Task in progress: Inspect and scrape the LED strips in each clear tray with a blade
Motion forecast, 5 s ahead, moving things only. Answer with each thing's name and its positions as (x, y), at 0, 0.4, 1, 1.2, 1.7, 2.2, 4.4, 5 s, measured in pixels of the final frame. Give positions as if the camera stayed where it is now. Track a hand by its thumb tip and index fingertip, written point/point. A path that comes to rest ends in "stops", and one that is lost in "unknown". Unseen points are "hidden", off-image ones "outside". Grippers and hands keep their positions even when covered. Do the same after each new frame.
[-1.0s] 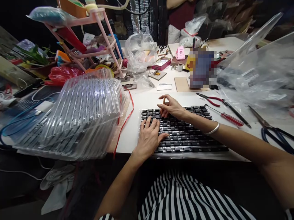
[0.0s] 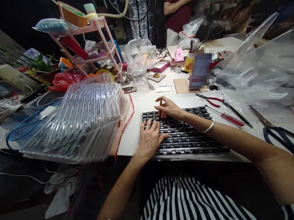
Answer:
orange utility knife: (161, 106) (160, 106) (197, 106) (253, 128) (247, 137) (239, 130) (241, 131) (238, 134)
left hand: (168, 134)/(160, 123) (168, 133)/(160, 122) (161, 133)/(156, 119) (143, 144)/(140, 130) (151, 157)/(140, 139) (149, 154)/(138, 132) (147, 147)/(138, 133) (148, 150)/(136, 136)
right hand: (154, 107)/(155, 103) (151, 108)/(155, 104) (192, 104)/(192, 87) (247, 124)/(260, 109) (240, 134)/(253, 127) (232, 128)/(243, 124) (238, 127)/(241, 123) (229, 131)/(247, 127)

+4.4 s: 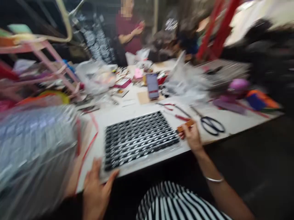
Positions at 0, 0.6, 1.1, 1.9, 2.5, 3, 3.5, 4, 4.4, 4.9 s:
left hand: (114, 171)/(101, 158) (116, 173)/(99, 163) (115, 175)/(111, 160) (136, 163)/(127, 147) (138, 163)/(128, 147) (148, 169)/(144, 160) (141, 168)/(139, 155) (151, 165)/(151, 153) (142, 161)/(142, 148) (108, 156)/(100, 148)

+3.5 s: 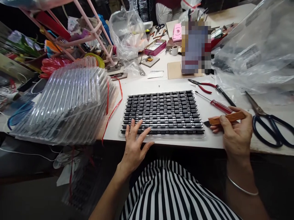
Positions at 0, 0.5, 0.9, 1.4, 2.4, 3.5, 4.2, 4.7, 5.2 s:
orange utility knife: (225, 119) (224, 119) (224, 119) (220, 122) (196, 95) (212, 95) stops
left hand: (151, 141)/(151, 130) (161, 143)/(165, 132) (153, 135)/(156, 124) (125, 120)/(121, 112) (125, 120)/(121, 114) (130, 134)/(119, 115) (132, 128)/(119, 114) (131, 127)/(118, 112) (131, 129)/(120, 114)
right hand: (219, 116)/(231, 109) (221, 116)/(229, 109) (221, 116)/(228, 108) (218, 118)/(224, 108) (194, 95)/(190, 88) (198, 133)/(201, 114) (193, 129)/(201, 113) (208, 122)/(208, 113) (204, 124)/(208, 115)

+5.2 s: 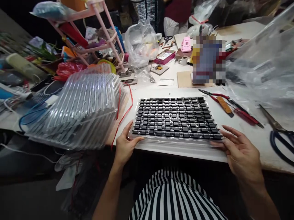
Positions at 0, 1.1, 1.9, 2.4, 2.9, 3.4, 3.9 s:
left hand: (143, 136)/(132, 120) (142, 136)/(131, 120) (143, 134)/(131, 118) (143, 134)/(131, 118) (143, 135)/(133, 119) (143, 136)/(137, 122) (101, 105)/(101, 99)
right hand: (221, 136)/(223, 127) (218, 136)/(222, 125) (230, 138)/(229, 128) (231, 137)/(229, 128) (220, 136)/(216, 125) (220, 132)/(215, 124) (223, 135)/(219, 125)

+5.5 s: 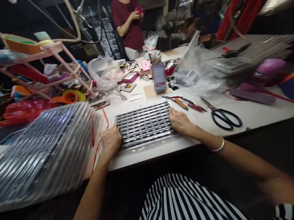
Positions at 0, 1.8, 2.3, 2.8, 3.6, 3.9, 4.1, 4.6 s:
clear tray of black LED strips: (145, 126) (243, 167) hidden hidden hidden hidden hidden hidden
clear ribbed plastic tray lid: (144, 123) (245, 166) hidden hidden hidden hidden hidden hidden
clear tray of black LED strips: (39, 144) (39, 144) (39, 144) (39, 144) (44, 151) (46, 174) (49, 171) (57, 162)
left hand: (118, 129)/(119, 127) (217, 156)/(213, 154) (214, 168)/(210, 164) (41, 200)/(35, 183) outside outside outside outside
right hand: (174, 118)/(170, 115) (281, 163)/(287, 166) unknown

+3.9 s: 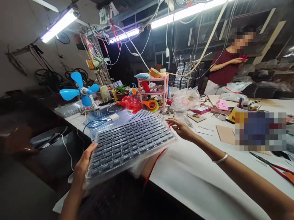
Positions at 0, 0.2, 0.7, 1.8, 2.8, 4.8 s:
clear tray of black LED strips: (129, 145) (130, 145) (144, 144) (224, 188) (225, 187) (222, 184)
clear ribbed plastic tray lid: hidden hidden (147, 156) (227, 185) (229, 186) hidden
left hand: (96, 157)/(97, 144) (97, 155)/(96, 143) (105, 143)/(105, 132) (178, 158)/(180, 154) (178, 154)/(177, 147) (196, 152)/(196, 149)
right hand: (172, 126)/(164, 120) (167, 129)/(160, 122) (194, 136)/(187, 131) outside/(291, 197) outside/(291, 205) unknown

